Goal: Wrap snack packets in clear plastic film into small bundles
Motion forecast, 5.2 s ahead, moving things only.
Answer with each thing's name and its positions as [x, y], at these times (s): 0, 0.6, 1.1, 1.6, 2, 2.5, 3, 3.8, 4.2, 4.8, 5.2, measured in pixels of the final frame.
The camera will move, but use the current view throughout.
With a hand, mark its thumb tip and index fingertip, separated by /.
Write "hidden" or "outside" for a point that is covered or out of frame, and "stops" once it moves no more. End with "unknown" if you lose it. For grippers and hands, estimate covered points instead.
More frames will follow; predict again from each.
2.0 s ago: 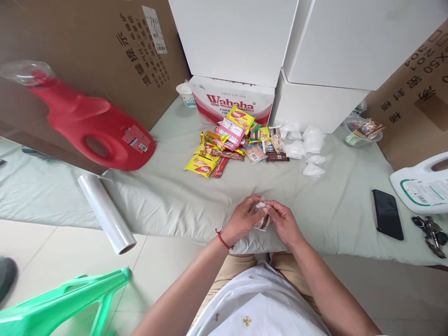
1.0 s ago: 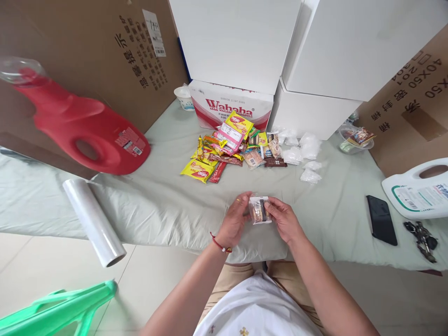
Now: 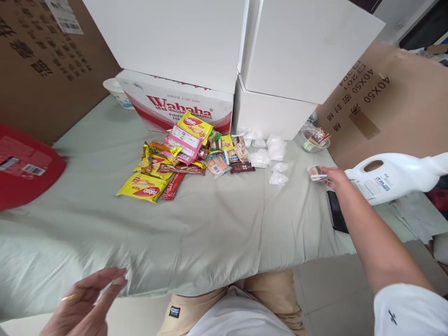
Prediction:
film-wrapped brown snack bundle: [316, 174] [331, 158] stops
clear plastic film sheet: [260, 159] [260, 159] [260, 183] [239, 234] [239, 235] [243, 255] [244, 252] [245, 241] [216, 222] [209, 228] [219, 230]
right hand: [319, 164]/[318, 170] [272, 163]/[268, 156] [273, 182]/[276, 179] [258, 233]/[259, 230] [251, 231]/[251, 227] [251, 230]/[250, 230] [264, 218]/[264, 221] [281, 221]/[280, 218] [265, 248]/[264, 246] [238, 221]/[236, 219] [244, 236]/[240, 244]

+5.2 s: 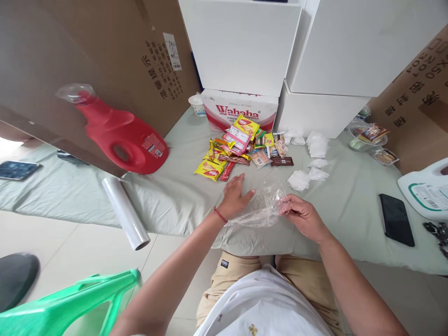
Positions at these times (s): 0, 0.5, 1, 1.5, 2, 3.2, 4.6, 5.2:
clear plastic film sheet: [260, 205] [256, 209] [252, 214] [255, 214] [246, 220] [262, 225] [260, 218] [266, 214]
left hand: [252, 192]/[246, 178] [239, 192]/[238, 203] [227, 196]/[231, 204] [225, 195]/[230, 202] [199, 209]/[182, 197] [235, 201]/[229, 201] [224, 184]/[221, 185] [245, 197]/[242, 185]
right hand: [282, 212]/[278, 217] [317, 210]/[314, 216] [284, 203]/[285, 202] [312, 215]/[313, 213] [282, 218]/[283, 225] [290, 204]/[292, 202] [291, 187]/[292, 184] [293, 181]/[290, 181]

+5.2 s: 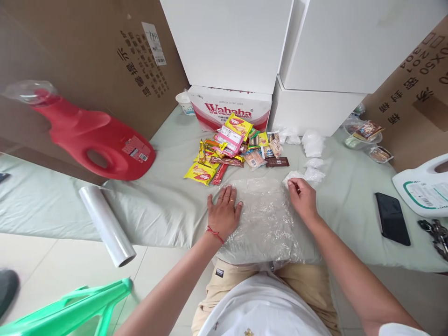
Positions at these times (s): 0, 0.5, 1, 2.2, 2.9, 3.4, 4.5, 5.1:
clear plastic film sheet: [262, 219] [253, 220] [241, 214] stops
blue snack packet: hidden hidden hidden [261, 159] [261, 159] [265, 158] [243, 207] [242, 204]
dark brown snack bar: [277, 161] [277, 161] [277, 161] hidden [292, 163] [297, 165] stops
left hand: [240, 202]/[237, 189] [231, 195]/[231, 185] [225, 198]/[228, 183] stops
right hand: [289, 183]/[287, 183] [272, 193]/[266, 183] [286, 171]/[283, 163] unknown

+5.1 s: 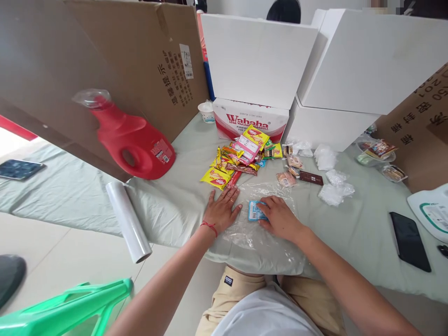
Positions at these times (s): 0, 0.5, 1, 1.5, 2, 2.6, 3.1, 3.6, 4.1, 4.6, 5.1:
blue snack packet: [257, 211] [257, 218] [257, 218] [257, 218] [257, 218] [257, 218] [259, 219] [255, 212] [257, 216] [274, 206] [251, 216]
blue snack packet: hidden hidden hidden [279, 186] [259, 203] [260, 213] [261, 215] [256, 209] [259, 213] [276, 204] [251, 214]
right hand: [260, 221]/[255, 206] [268, 197]/[264, 194] unknown

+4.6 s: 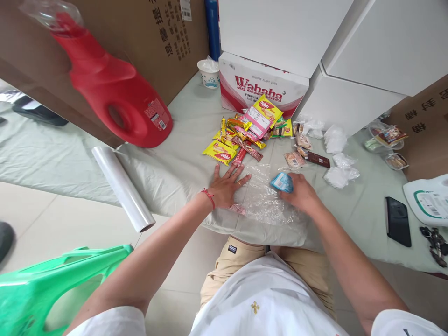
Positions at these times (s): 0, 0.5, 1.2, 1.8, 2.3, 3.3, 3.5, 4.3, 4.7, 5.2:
clear plastic film sheet: [266, 196] [266, 196] [266, 196] [266, 196] [266, 196] [266, 196] [266, 196] [273, 193] [263, 186] [264, 181]
blue snack packet: [282, 184] [258, 192] stops
blue snack packet: [282, 182] [258, 190] stops
blue snack packet: hidden hidden hidden [274, 135] [271, 147] [264, 185] [260, 190] stops
right hand: [282, 191]/[286, 175] [261, 203]/[257, 182] [278, 156]/[274, 155] [273, 139]/[274, 135] unknown

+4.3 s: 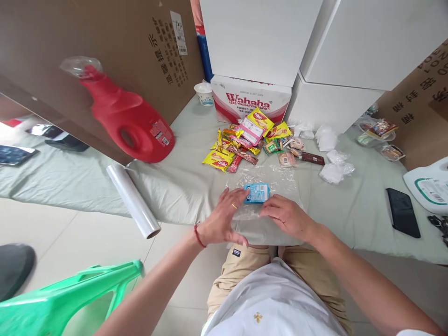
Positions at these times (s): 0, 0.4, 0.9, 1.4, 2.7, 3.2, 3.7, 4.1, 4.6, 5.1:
clear plastic film sheet: [266, 191] [257, 187] [257, 182] [267, 187] [268, 193] [257, 193] [257, 194] [264, 199] [278, 211] [292, 225]
blue snack packet: [256, 195] [256, 195] [256, 195] [261, 194] [251, 195] [249, 191] [250, 191] [254, 192] [268, 197] [276, 205]
blue snack packet: [256, 193] [256, 193] [256, 193] [261, 193] [251, 194] [249, 191] [250, 191] [254, 191] [268, 196] [276, 205]
blue snack packet: [256, 192] [256, 192] [256, 192] [261, 192] [251, 193] [249, 190] [250, 190] [254, 190] [268, 196] [276, 204]
left hand: [251, 237]/[250, 192] [236, 187]/[235, 194] [220, 175]/[216, 169] [257, 192]/[262, 187] [244, 184]/[240, 189] [258, 206]/[262, 193] [256, 213]/[263, 200] [257, 213]/[265, 202] [273, 207]/[274, 194] [277, 218]/[281, 208]
right hand: [268, 212]/[258, 217] [287, 198]/[276, 190] [288, 169]/[285, 163] [255, 173]/[255, 172] [256, 202]/[247, 195] [262, 198]/[252, 193] [260, 184]/[249, 176] [256, 191]/[253, 195] [274, 201]/[265, 197] [317, 215]/[304, 205]

